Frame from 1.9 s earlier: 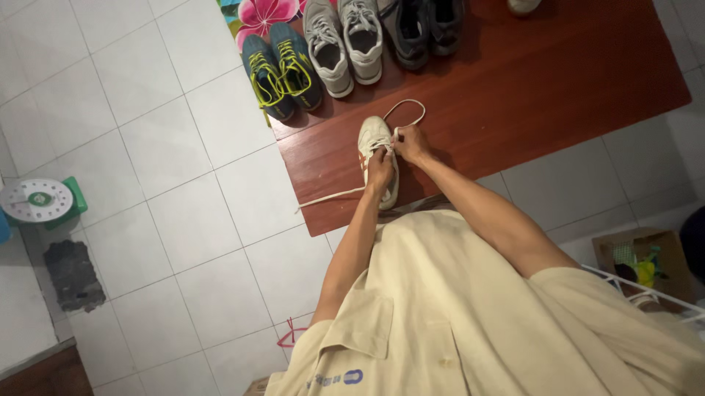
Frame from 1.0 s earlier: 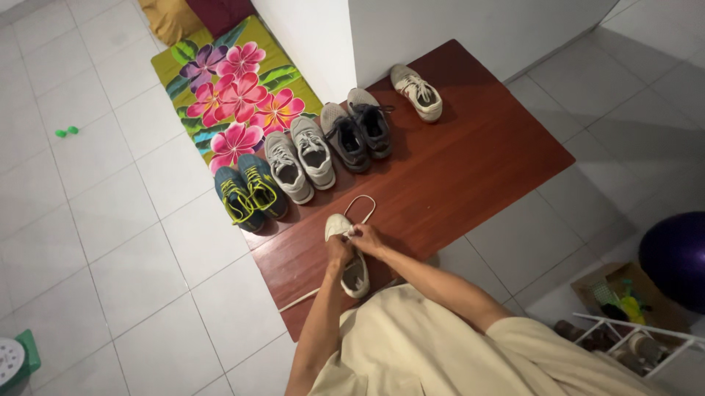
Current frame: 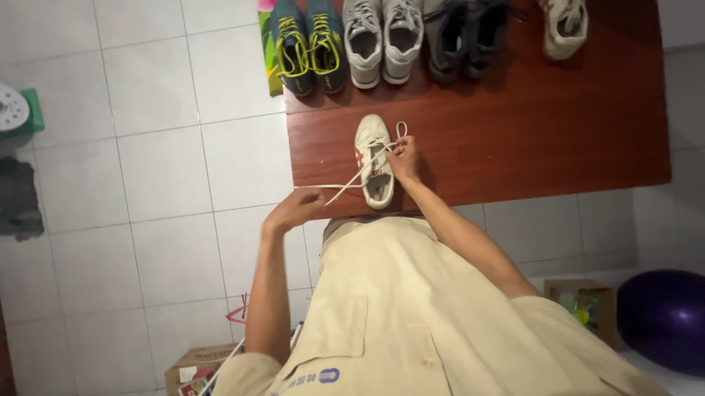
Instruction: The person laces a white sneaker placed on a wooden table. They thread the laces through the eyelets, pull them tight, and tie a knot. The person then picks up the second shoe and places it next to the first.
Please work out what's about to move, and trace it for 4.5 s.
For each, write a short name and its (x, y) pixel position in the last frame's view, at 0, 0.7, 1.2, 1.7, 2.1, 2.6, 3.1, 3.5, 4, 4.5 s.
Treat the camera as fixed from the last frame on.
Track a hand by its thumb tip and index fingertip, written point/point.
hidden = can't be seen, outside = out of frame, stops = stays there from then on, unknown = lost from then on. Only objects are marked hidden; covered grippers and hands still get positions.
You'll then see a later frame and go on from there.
white sneaker with orange stripes: (374, 161) (363, 164) (363, 169) (359, 166) (372, 159) (344, 138) (346, 123) (350, 122) (353, 122) (356, 121)
white shoelace: (372, 160) (319, 184) (272, 193) (301, 167) (314, 135) stops
left hand: (321, 202)/(316, 208) (189, 357)/(203, 355) (313, 333)/(313, 333) (372, 193)/(360, 201) (358, 150)/(351, 125) (305, 141)/(331, 74) (305, 99)/(320, 35) (319, 110)/(330, 46) (324, 113)/(340, 54) (334, 124)/(341, 64)
right hand: (389, 154)/(399, 142) (378, 156)/(384, 146) (377, 160)/(374, 152) (372, 165)/(372, 155) (382, 149)/(371, 142) (395, 135)/(395, 132) (417, 146)/(421, 126) (399, 144)/(368, 115) (383, 141)/(367, 121) (372, 126)/(368, 123)

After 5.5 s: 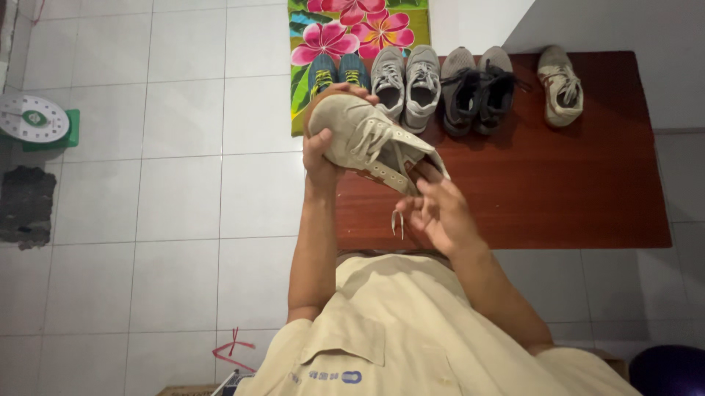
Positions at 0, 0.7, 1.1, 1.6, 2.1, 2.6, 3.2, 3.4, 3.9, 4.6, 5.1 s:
white sneaker with orange stripes: (372, 143) (377, 149) (383, 159) (381, 153) (380, 152) (396, 167) (389, 182) (394, 186) stops
white shoelace: (371, 137) (371, 137) (371, 137) (371, 137) (371, 137) (371, 137) (370, 159) (375, 165) (363, 160) (382, 154) (406, 167)
left hand: (329, 132)/(348, 86) (349, 114)/(372, 89) (358, 124)/(386, 99) (345, 122)/(391, 95) (345, 121)/(393, 99) (385, 195)/(385, 193) (388, 222)/(378, 217) (384, 214)/(383, 217) (360, 172)/(358, 179) (312, 179)/(310, 194) (276, 163)/(285, 171)
right hand: (424, 184)/(414, 162) (420, 169)/(396, 174) (422, 172)/(398, 178) (415, 184)/(398, 190) (409, 186)/(393, 194) (413, 185)/(406, 195) (403, 191)/(396, 205) (407, 186)/(401, 197) (407, 192)/(400, 199) (384, 193)/(378, 196) (381, 187)/(380, 185)

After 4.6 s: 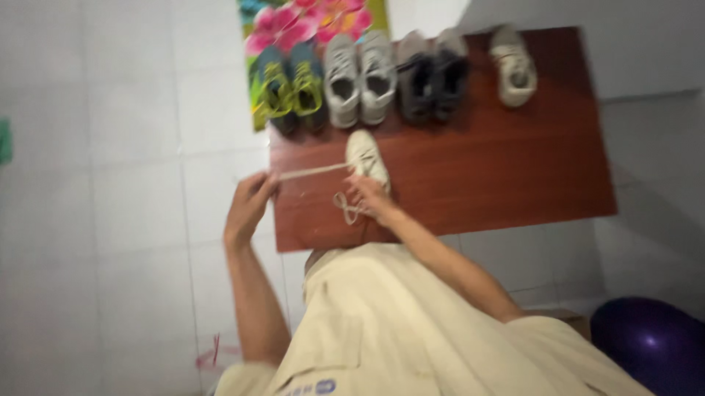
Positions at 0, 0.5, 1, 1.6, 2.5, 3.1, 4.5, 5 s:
white sneaker with orange stripes: (369, 168) (367, 168) (362, 172) (361, 173) (360, 183) (359, 175) (358, 180) (370, 182)
white shoelace: (344, 167) (370, 170) (374, 177) (355, 173) (331, 174) (325, 163) (320, 155) (324, 153)
left hand: (276, 178)/(276, 194) (234, 167)/(245, 174) (239, 115)/(249, 123) (245, 143)/(251, 141) (339, 155)/(340, 150) (345, 171)/(346, 168) (343, 166)/(343, 167) (299, 146)/(301, 155)
right hand: (355, 182)/(349, 184) (351, 174)/(350, 172) (350, 177)/(349, 174) (360, 173)/(359, 167) (339, 157)/(337, 151) (364, 177)/(357, 175) (363, 182)/(365, 184) (386, 178)/(390, 178)

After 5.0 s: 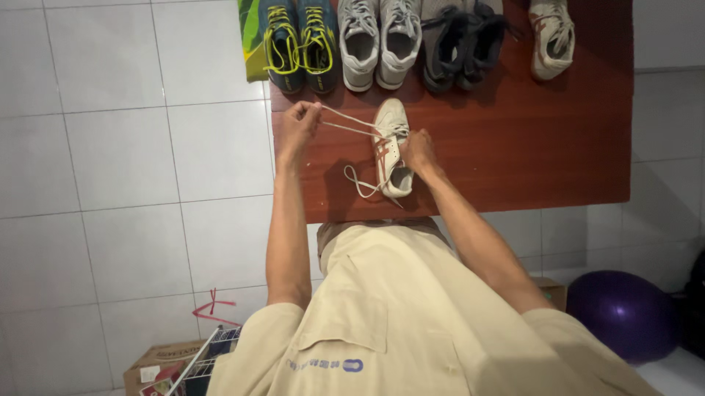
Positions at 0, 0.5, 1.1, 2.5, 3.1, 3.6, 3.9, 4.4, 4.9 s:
white sneaker with orange stripes: (392, 148) (382, 150) (382, 150) (388, 148) (379, 146) (377, 148) (369, 143) (371, 139) (374, 134)
white shoelace: (371, 130) (372, 131) (370, 140) (401, 147) (397, 151) (396, 149) (376, 141) (374, 132) (374, 127)
left hand: (317, 103)/(318, 114) (324, 93)/(320, 93) (320, 93)/(319, 91) (372, 154)/(338, 135) (366, 158)/(360, 140) (371, 142)/(364, 135) (359, 131)/(357, 132) (357, 129)/(352, 129) (368, 141)/(362, 129)
right hand: (404, 142)/(408, 142) (400, 149)/(400, 152) (399, 149)/(398, 150) (517, 177)/(512, 182) (605, 214)/(603, 216) (589, 191)/(588, 194) (553, 175)/(552, 176) (394, 135)/(390, 127) (379, 135)/(381, 132)

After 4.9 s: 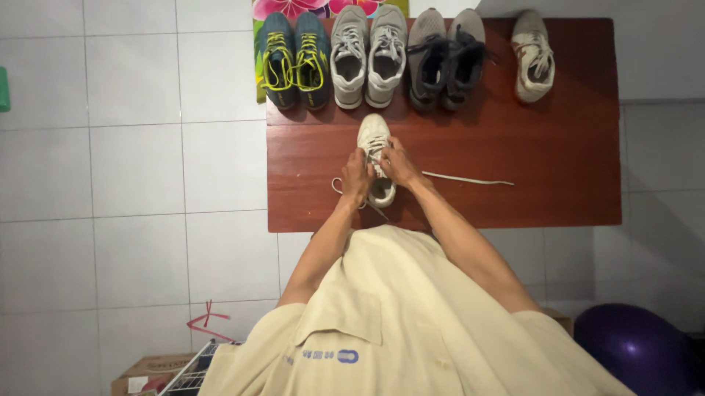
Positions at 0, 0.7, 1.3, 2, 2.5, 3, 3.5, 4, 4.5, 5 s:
white sneaker with orange stripes: (377, 158) (377, 164) (380, 153) (385, 160) (385, 160) (369, 145) (376, 149) (494, 148) (613, 152) (580, 172)
white shoelace: (377, 152) (379, 161) (376, 151) (381, 154) (387, 149) (378, 136) (390, 139) (509, 128) (577, 109) (541, 132)
left hand: (370, 164)/(364, 153) (374, 165)/(365, 150) (375, 180)/(371, 187) (401, 221)/(410, 212) (414, 247)/(415, 241) (393, 156)/(389, 149) (387, 146)/(386, 144) (479, 141)/(481, 136) (581, 152)/(581, 142) (565, 161)/(565, 157)
right hand: (382, 160)/(384, 158) (394, 181)/(396, 192) (302, 204)/(303, 195) (413, 194)/(398, 189) (441, 135)/(439, 128) (652, 104)/(656, 104) (679, 86)/(687, 72) (637, 85)/(642, 79) (621, 135)/(640, 134) (571, 152)/(579, 141)

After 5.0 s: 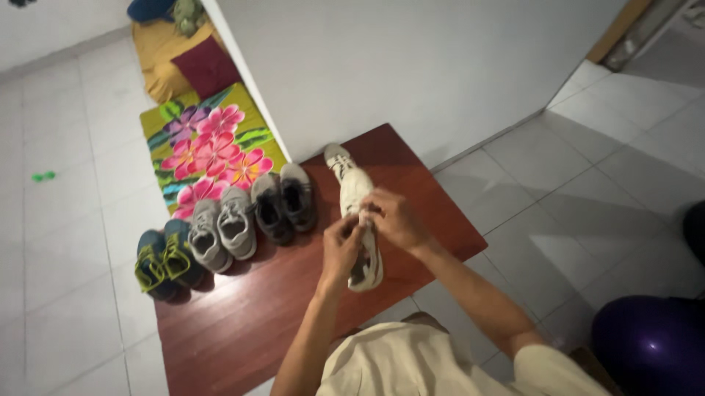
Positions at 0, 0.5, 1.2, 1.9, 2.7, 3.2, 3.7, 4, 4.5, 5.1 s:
white sneaker with orange stripes: (359, 225) (341, 279) (338, 290) (341, 236) (249, 248) (247, 247) (263, 252) (269, 255) (295, 247) (300, 278)
white shoelace: (359, 211) (343, 265) (352, 274) (346, 248) (264, 247) (277, 241) (273, 245) (284, 251) (301, 249) (305, 278)
left hand: (364, 222)/(369, 219) (337, 268)/(347, 266) (348, 275)/(345, 280) (320, 347)/(322, 351) (255, 336)/(226, 323) (278, 284)/(270, 294) (259, 293)/(253, 302) (297, 279)/(285, 284) (317, 279)/(301, 276) (311, 300)/(311, 306)
right hand: (366, 215)/(363, 208) (343, 266)/(340, 258) (339, 300)/(339, 270) (351, 230)/(356, 219) (285, 242)/(273, 230) (293, 241)/(286, 230) (300, 239)/(293, 231) (304, 244)/(297, 233) (315, 242)/(313, 232) (321, 266)/(319, 257)

